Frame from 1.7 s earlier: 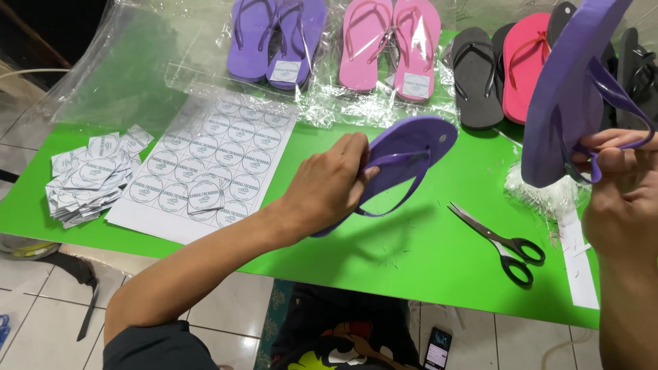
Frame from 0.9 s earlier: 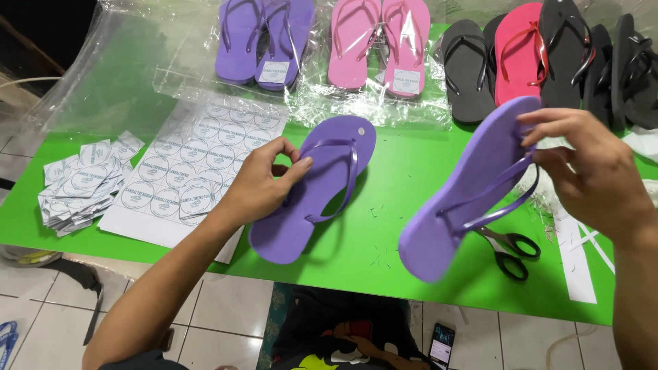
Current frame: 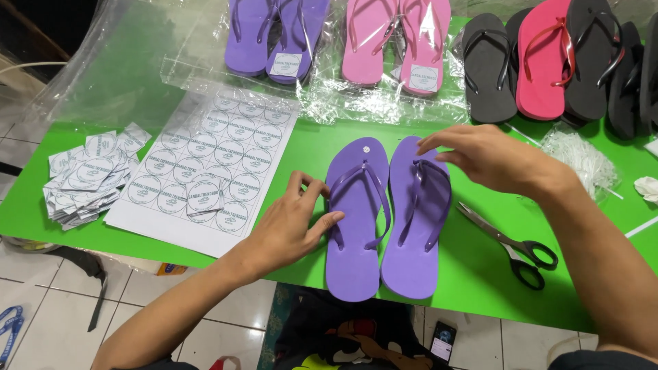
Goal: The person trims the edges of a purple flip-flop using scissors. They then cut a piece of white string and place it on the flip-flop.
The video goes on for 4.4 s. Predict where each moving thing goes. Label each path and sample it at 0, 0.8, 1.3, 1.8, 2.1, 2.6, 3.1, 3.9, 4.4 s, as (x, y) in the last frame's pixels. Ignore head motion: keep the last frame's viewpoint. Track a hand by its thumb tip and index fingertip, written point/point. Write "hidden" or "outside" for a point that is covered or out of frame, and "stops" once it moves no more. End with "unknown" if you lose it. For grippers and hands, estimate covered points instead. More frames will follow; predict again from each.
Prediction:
thin white plastic tag string: hidden hidden (550, 231) (558, 225) (547, 229) (562, 255) (474, 207) (439, 191) (433, 199)
bundle of white plastic tag strings: (578, 164) (578, 164) (561, 205) (558, 196) (567, 190) (561, 179) (551, 175) stops
left hand: (341, 215)/(326, 198) (372, 235)/(364, 208) (429, 249)/(432, 223) (503, 222)/(544, 176) (533, 208)/(557, 199) (508, 201)/(537, 175) (478, 208)/(488, 207) (438, 193)/(445, 190) (436, 199)/(439, 196)
right hand: (438, 159)/(417, 151) (570, 221)/(587, 208) (558, 240)/(557, 233) (565, 225)/(580, 227) (550, 232)/(564, 235) (574, 259)/(597, 270) (466, 261)/(481, 272) (518, 282)/(526, 261) (533, 272)/(519, 237)

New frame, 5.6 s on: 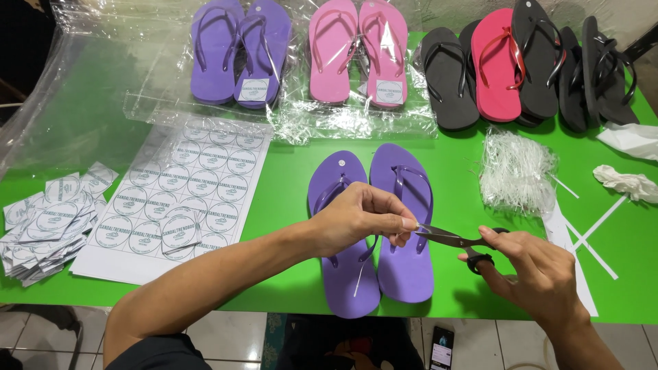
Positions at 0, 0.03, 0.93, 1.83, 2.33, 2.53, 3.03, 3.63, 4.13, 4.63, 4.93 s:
black-handled scissors: (465, 243) (464, 243) (477, 244) (489, 249) (480, 253) (477, 254) (479, 251) (471, 257) stops
thin white plastic tag string: (371, 249) (371, 249) (368, 255) (382, 239) (412, 222) (414, 222) (412, 219) (381, 236) (412, 240) (406, 268) (401, 278)
left hand: (414, 228)/(413, 234) (414, 228)/(413, 234) (417, 240)/(414, 244) (416, 229)/(417, 226) (412, 222)/(414, 218) (410, 224)/(410, 220) (404, 221)/(403, 222) (415, 226)/(418, 217) (417, 232)/(419, 224) (418, 241)/(422, 242) (420, 242)/(423, 245)
right hand: (472, 257)/(484, 232) (475, 255)/(485, 231) (498, 244)/(501, 234) (477, 280)/(508, 241) (481, 268)/(503, 244) (481, 267)/(498, 246) (482, 268)/(499, 244) (466, 277)/(486, 250) (461, 285)/(484, 254) (473, 267)/(491, 245) (467, 269)/(487, 246)

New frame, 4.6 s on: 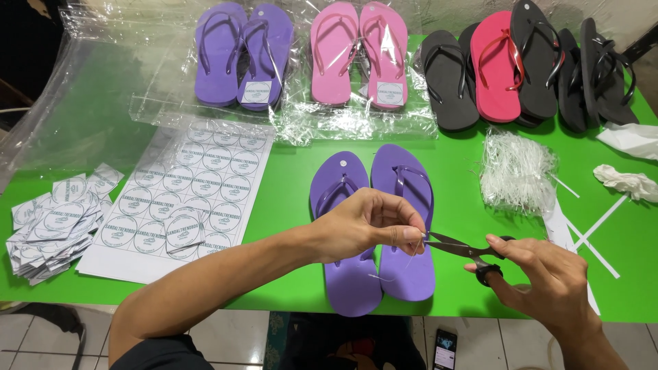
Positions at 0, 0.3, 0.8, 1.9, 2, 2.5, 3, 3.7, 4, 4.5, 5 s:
black-handled scissors: (473, 253) (471, 255) (471, 255) (475, 264) (476, 263) (483, 266) (490, 267) (481, 267) (483, 268) stops
thin white plastic tag string: (407, 263) (402, 273) (403, 271) (396, 264) (402, 258) (375, 252) (371, 248) (376, 251) (378, 253) (383, 256) (380, 235)
left hand: (419, 237)/(423, 238) (421, 238)/(424, 242) (420, 238)/(422, 242) (416, 245)/(422, 253) stops
right hand: (475, 264)/(492, 242) (468, 267)/(488, 243) (472, 266)/(486, 246) (481, 275)/(490, 253) (480, 272)/(491, 250) (497, 269)/(498, 251) (490, 277)/(503, 252) (484, 280)/(498, 254) (500, 276)/(500, 256) (507, 274)/(503, 257) (505, 277)/(507, 255)

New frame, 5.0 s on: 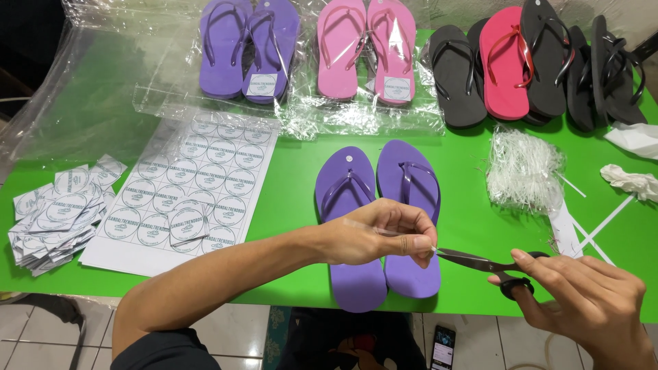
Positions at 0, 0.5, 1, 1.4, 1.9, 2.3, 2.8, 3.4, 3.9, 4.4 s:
black-handled scissors: (495, 267) (497, 261) (494, 264) (494, 264) (495, 264) (504, 236) (501, 242) (493, 232) (493, 223) (493, 223)
thin white plastic tag string: (389, 232) (387, 236) (411, 202) (405, 193) (407, 193) (406, 182) (356, 204) (355, 202) (392, 208) (381, 218)
left hand: (430, 244)/(432, 255) (431, 236)/(437, 241) (432, 238)/(435, 239) (431, 239)/(433, 241) (431, 240)/(431, 241) (431, 232)/(429, 232) (323, 219)/(311, 219) (297, 208)/(304, 225) (348, 208)/(344, 227) (327, 216)/(332, 237)
right hand: (512, 276)/(516, 254) (506, 270)/(513, 249) (505, 273)/(510, 252) (510, 272)/(511, 253) (506, 273)/(511, 252) (507, 260)/(515, 237) (514, 267)/(513, 246) (511, 250)/(510, 228) (467, 232)/(467, 221) (424, 222)/(421, 202)

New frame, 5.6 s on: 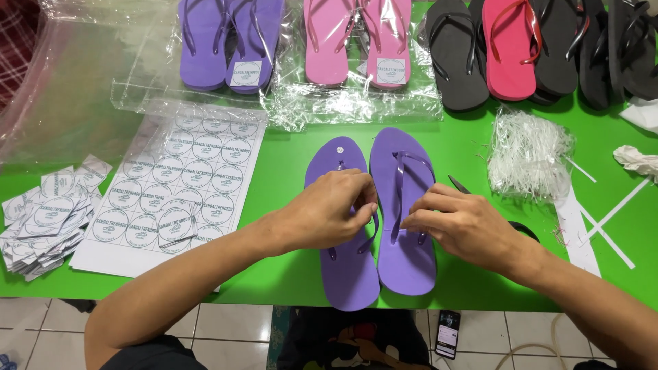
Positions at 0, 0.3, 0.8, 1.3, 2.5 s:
left hand: (369, 209)/(367, 209) (371, 211)/(371, 210) (380, 208)/(384, 207) (379, 209)/(383, 188) (383, 213)/(384, 193)
right hand: (409, 223)/(411, 229) (409, 237)/(410, 234) (400, 208)/(401, 198) (398, 209)/(398, 204) (395, 211)/(407, 216)

